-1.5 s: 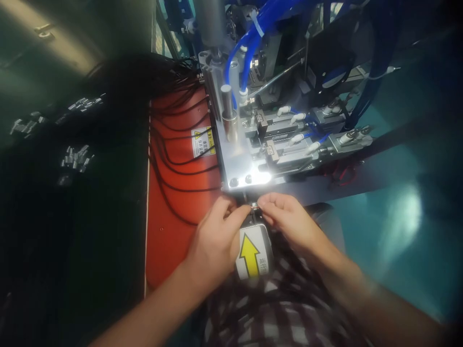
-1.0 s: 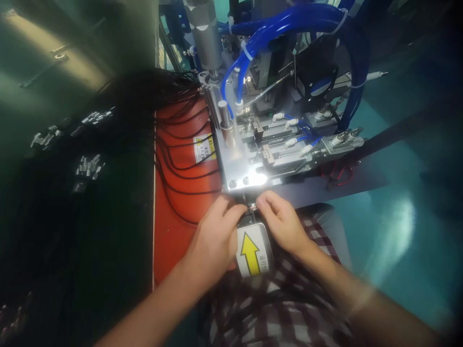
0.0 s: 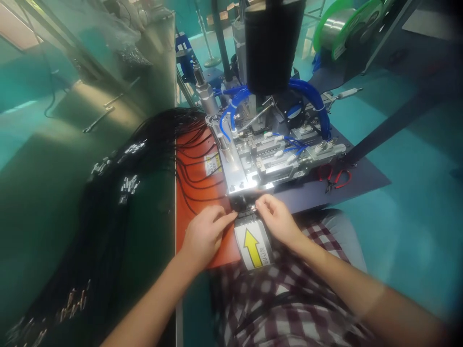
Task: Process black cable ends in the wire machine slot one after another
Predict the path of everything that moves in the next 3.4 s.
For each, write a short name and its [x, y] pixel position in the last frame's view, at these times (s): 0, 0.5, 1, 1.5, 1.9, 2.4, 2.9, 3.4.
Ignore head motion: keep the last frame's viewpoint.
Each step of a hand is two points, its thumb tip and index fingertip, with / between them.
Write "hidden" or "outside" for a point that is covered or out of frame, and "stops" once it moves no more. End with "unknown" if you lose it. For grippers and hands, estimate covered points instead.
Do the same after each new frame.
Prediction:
black cable: [198, 215] [201, 217] [208, 221] [211, 223] [213, 223] [212, 224] [212, 223] hidden
left hand: [225, 219]/[236, 216] [220, 221]/[233, 215] [189, 230]/[201, 226] [189, 236]/[204, 224] [193, 238]/[205, 224] [195, 238]/[204, 225] [194, 239]/[204, 226] [197, 222]/[202, 204]
right hand: [257, 201]/[262, 212] [257, 202]/[264, 214] [257, 203]/[262, 212] [257, 204]/[265, 214] [262, 201]/[267, 214] [280, 210]/[285, 220] [288, 225]/[296, 235] [286, 237]/[293, 244]

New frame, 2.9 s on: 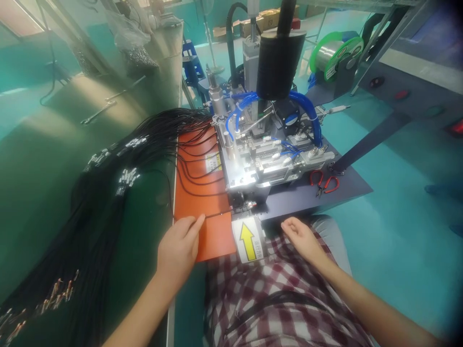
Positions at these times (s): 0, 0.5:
left hand: [192, 230]/[203, 219] [196, 215]/[201, 199]
right hand: [281, 223]/[288, 233] [279, 235]/[285, 242]

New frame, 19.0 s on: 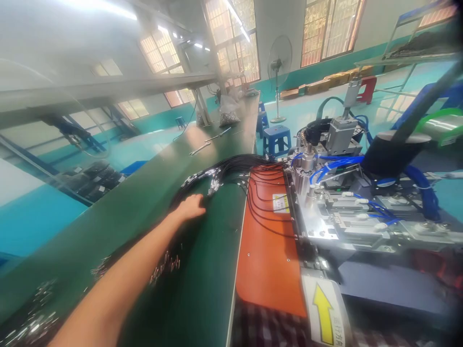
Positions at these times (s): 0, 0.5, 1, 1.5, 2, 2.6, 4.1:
bundle of black cables with white labels: hidden hidden hidden [237, 284] [220, 230] [224, 231] [233, 244]
left hand: [205, 207]/[203, 201] [219, 200]/[214, 195] [197, 255]/[207, 232] [166, 302]/[163, 285] [122, 277]/[118, 265] outside/[232, 325] outside

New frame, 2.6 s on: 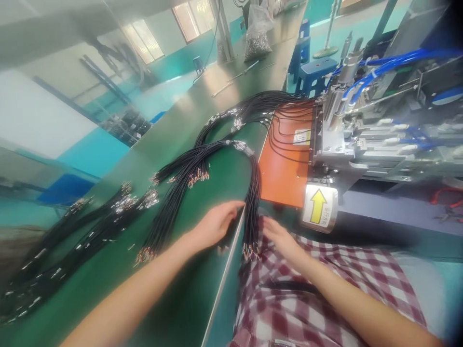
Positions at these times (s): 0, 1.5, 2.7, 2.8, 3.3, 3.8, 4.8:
bundle of black cables with white labels: [242, 148] [249, 144] stops
black cable with stripped end: hidden hidden [270, 182] [271, 182] [277, 189] [278, 188] [279, 193]
left hand: [229, 214]/[243, 205] [287, 206]/[291, 216] [275, 180]/[279, 190] [275, 181]/[279, 191] [280, 187]/[279, 200] [279, 186]/[280, 198] [281, 195]/[272, 198]
right hand: [260, 227]/[256, 220] [293, 197]/[292, 199] [296, 190]/[291, 198] [293, 190]/[291, 194] [285, 190]/[279, 181] [289, 193]/[284, 184] [286, 193]/[285, 194]

